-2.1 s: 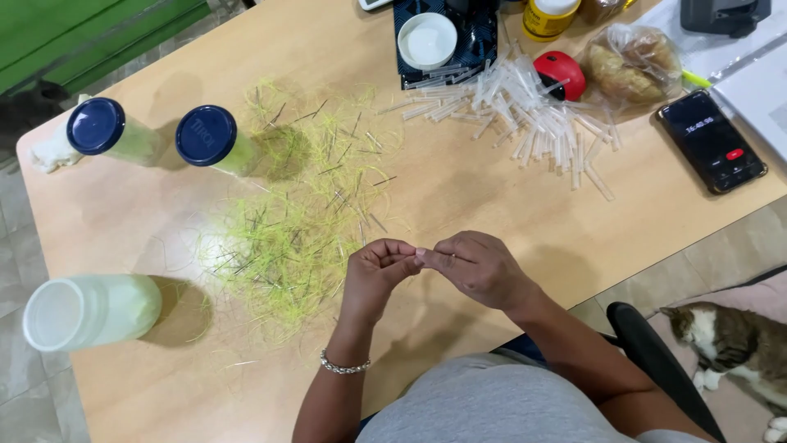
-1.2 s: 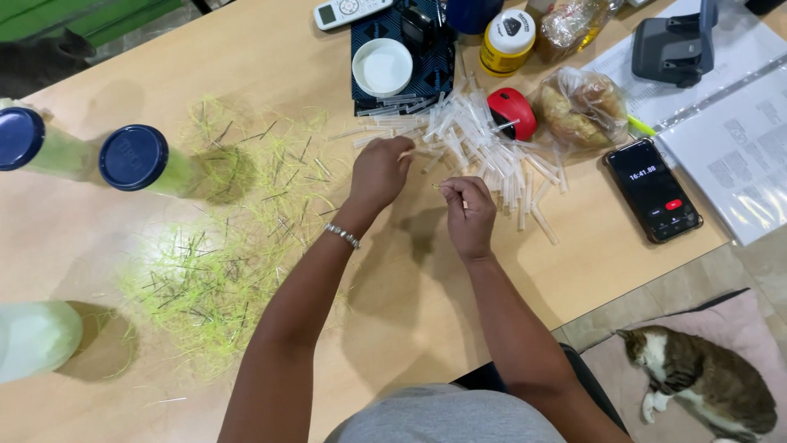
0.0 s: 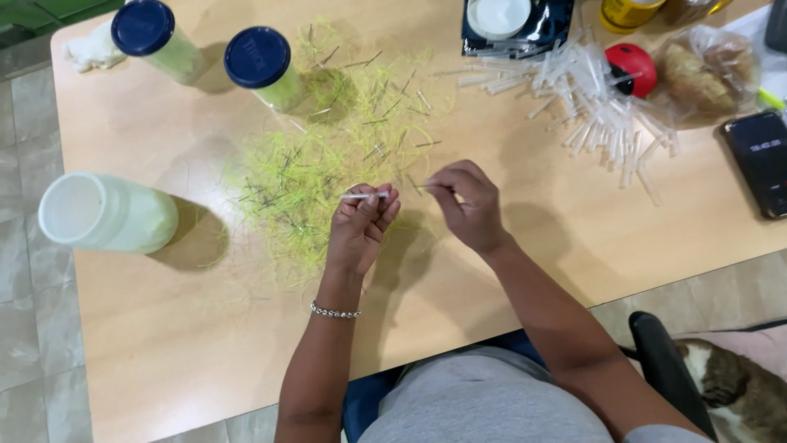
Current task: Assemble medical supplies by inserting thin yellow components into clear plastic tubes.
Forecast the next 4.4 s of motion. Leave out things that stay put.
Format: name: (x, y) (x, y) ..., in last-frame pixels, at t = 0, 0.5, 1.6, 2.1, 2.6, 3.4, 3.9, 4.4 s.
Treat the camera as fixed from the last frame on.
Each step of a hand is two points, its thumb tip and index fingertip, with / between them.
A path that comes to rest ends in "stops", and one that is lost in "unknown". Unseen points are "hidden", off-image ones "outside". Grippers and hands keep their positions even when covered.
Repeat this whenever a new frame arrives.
clear plastic tube: (365, 196) (359, 206) (357, 212) (359, 213) (356, 216) (380, 224) stops
needle with yellow thread: (423, 187) (387, 204) (385, 209) (381, 211) (373, 213) (382, 224) stops
left hand: (373, 197)/(373, 192) (365, 209)/(365, 200) (368, 212)/(365, 205) (368, 214)/(369, 209) (374, 216)/(369, 207) (380, 228)/(382, 221) (382, 224)/(383, 217) (378, 225)/(379, 229)
right hand: (425, 181)/(427, 182) (395, 198)/(397, 198) (393, 200)/(391, 203) (388, 208)/(391, 207) (384, 207)/(386, 207) (378, 231)/(374, 224) (385, 214)/(382, 211) (382, 232)/(377, 220)

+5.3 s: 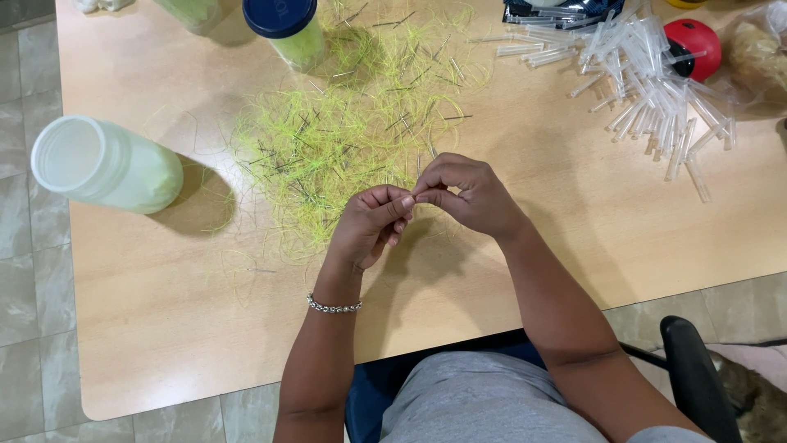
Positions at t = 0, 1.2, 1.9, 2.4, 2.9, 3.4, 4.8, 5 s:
clear plastic tube: (409, 198) (415, 180) (235, 180) hidden hidden hidden hidden hidden
needle with yellow thread: (412, 197) (415, 180) (235, 180) hidden hidden hidden hidden hidden
left hand: (411, 199)/(411, 202) (407, 191)/(417, 186) (248, 147)/(248, 147) (76, 161)/(80, 161) (323, 161)/(312, 134) (389, 183)/(388, 174) (331, 173)/(334, 179) (333, 174)/(326, 176)
right hand: (412, 197)/(414, 193) (426, 169)/(429, 159) (413, 177)/(404, 174) (400, 182)/(391, 180) (400, 185)/(395, 175) (391, 178)/(391, 178) unknown

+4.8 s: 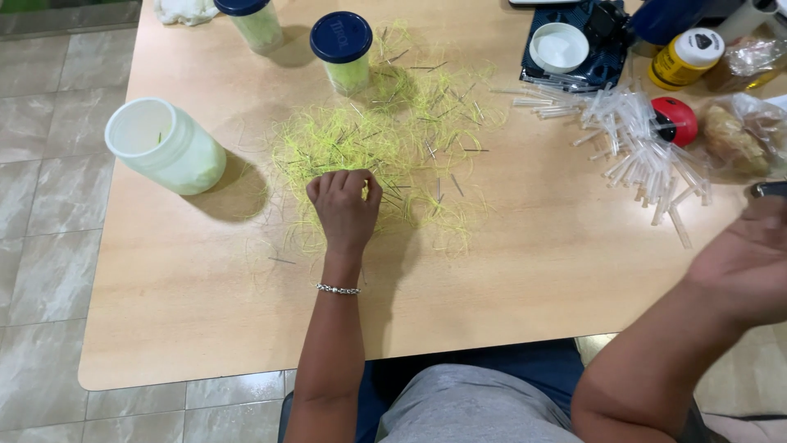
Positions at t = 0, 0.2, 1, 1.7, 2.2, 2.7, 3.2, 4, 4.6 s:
needle with yellow thread: hidden hidden (531, 230) (540, 257) (531, 261) (507, 240) (481, 218) (518, 254) (533, 252)
left hand: (368, 176)/(371, 181) (371, 176)/(366, 176) (522, 243)/(526, 223) (534, 263)/(537, 259) (521, 271)/(524, 266) (280, 190)/(286, 193) (476, 216)/(478, 205) (510, 261)/(513, 254) (517, 257)/(529, 251)

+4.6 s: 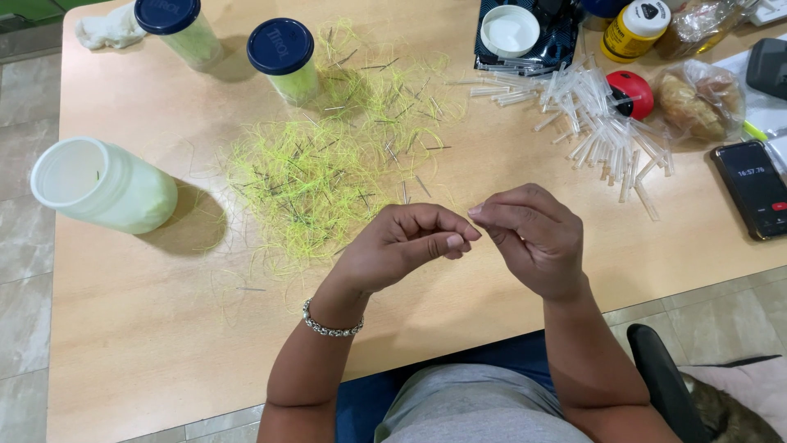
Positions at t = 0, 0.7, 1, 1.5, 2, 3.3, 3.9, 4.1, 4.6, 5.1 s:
needle with yellow thread: (475, 234) (459, 218) (464, 209) (470, 214) (523, 209) (431, 260) (452, 252) (441, 237) (409, 209) (434, 211)
left hand: (461, 241)/(473, 233) (461, 226)/(462, 196) (462, 216)/(474, 208) (439, 212)/(464, 202) (402, 197)/(411, 189) (426, 278)/(429, 260) (451, 269)/(458, 245) (437, 248)/(441, 214) (415, 224)/(412, 187) (431, 229)/(428, 196)
right hand: (476, 212)/(475, 214) (459, 223)/(454, 211) (468, 222)/(465, 222) (484, 220)/(478, 227) (743, 249)/(730, 252) (433, 238)/(428, 242) (469, 198)/(466, 195) (474, 190)/(472, 188) (457, 202)/(452, 199) (484, 235)/(470, 167)

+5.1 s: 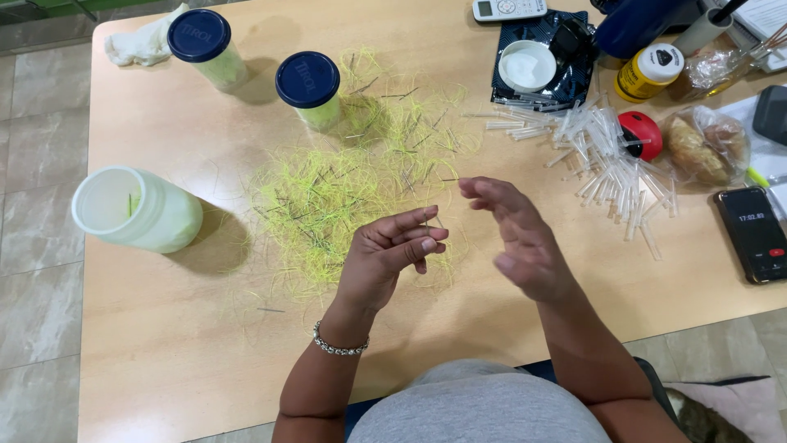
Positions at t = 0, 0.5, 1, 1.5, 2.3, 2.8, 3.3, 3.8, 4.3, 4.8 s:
needle with yellow thread: (438, 226) (448, 242) (438, 235) (435, 229) (371, 186) (444, 242) (444, 248) (431, 236) (442, 227) (326, 175)
left hand: (434, 245)/(432, 210) (449, 266)/(454, 235) (437, 259)/(437, 220) (437, 238)/(437, 217) (375, 200)/(370, 181) (440, 259)/(446, 241) (446, 272)/(451, 245) (440, 254)/(435, 229) (427, 241)/(449, 225) (330, 183)/(330, 204)
right hand: (488, 257)/(477, 187) (458, 225)/(455, 222) (457, 218)/(451, 219) (450, 239)/(445, 240) (766, 212)/(716, 141) (450, 239)/(444, 235) (453, 235)/(447, 236) (446, 241)/(440, 244) (469, 236)/(465, 241) (661, 194)/(660, 191)

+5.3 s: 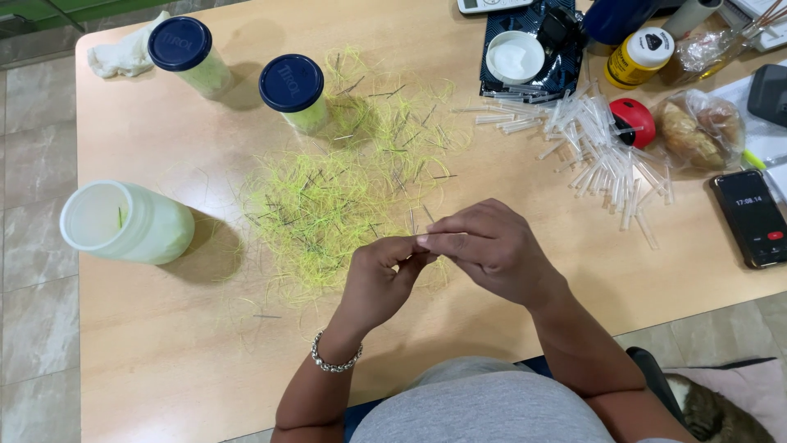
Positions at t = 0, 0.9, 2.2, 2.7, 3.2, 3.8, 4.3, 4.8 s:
needle with yellow thread: (421, 245) (440, 266) (418, 209) (427, 255) (451, 259) (438, 253) (425, 242) (443, 237)
left hand: (428, 254)/(435, 248) (442, 286)/(449, 269) (407, 219)/(421, 207) (441, 267)/(445, 249) (448, 279)/(454, 261) (444, 276)/(446, 253) (434, 262)/(428, 237) (432, 252)/(451, 242)
right hand: (433, 244)/(424, 244) (450, 242)/(446, 244) (527, 234)/(519, 250) (439, 260)/(426, 256) (462, 245)/(458, 247) (447, 250)/(440, 249) (439, 257)/(432, 258) (452, 246)/(449, 249)

